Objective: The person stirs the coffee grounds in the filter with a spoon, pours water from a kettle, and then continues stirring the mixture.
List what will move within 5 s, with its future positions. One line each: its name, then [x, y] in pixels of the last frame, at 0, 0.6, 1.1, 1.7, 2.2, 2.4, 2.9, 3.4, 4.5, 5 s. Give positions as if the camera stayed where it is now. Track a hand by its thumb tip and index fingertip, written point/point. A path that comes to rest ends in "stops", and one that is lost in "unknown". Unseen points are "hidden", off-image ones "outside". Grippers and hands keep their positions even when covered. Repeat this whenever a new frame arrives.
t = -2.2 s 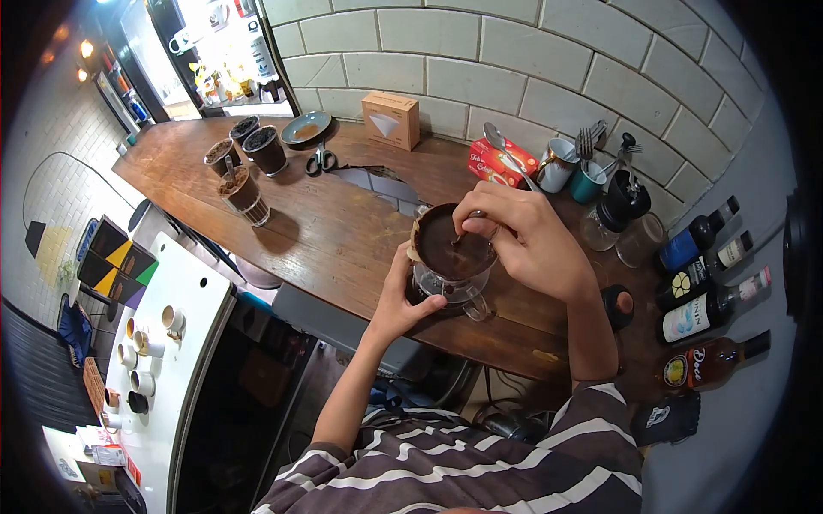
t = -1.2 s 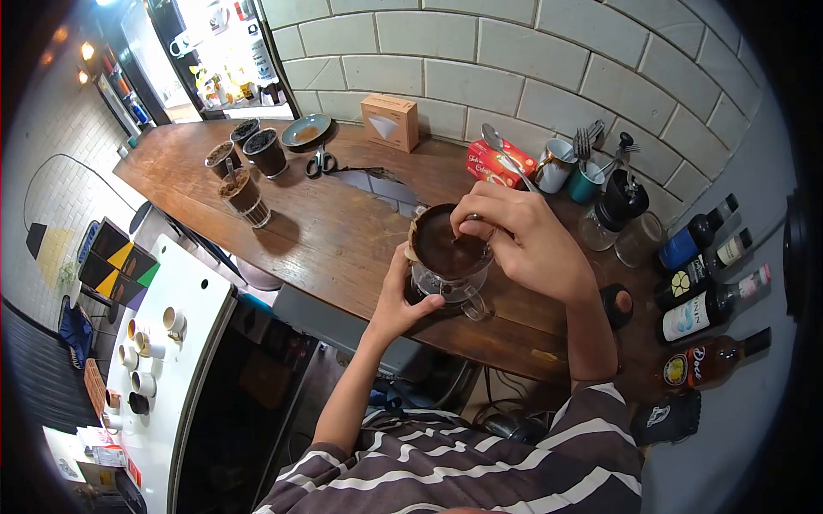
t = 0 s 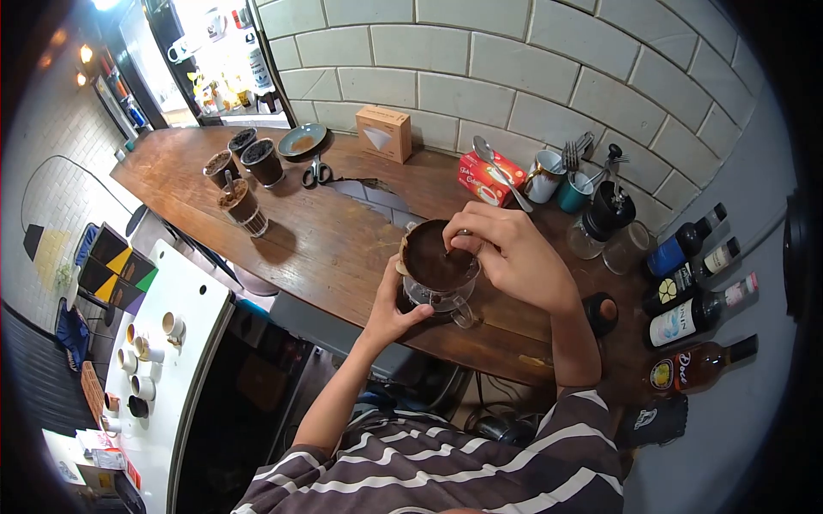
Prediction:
small metal spoon: [453, 248] [459, 245] [459, 246] [474, 244] [453, 238] [446, 247] [448, 255] stops
right hand: [470, 239]/[459, 236] [475, 237]/[465, 232] [470, 244]/[465, 240] [473, 250]/[475, 241] [460, 235]/[459, 227] [454, 249]/[450, 238] [460, 254]/[453, 245] [469, 255]/[455, 250] stops

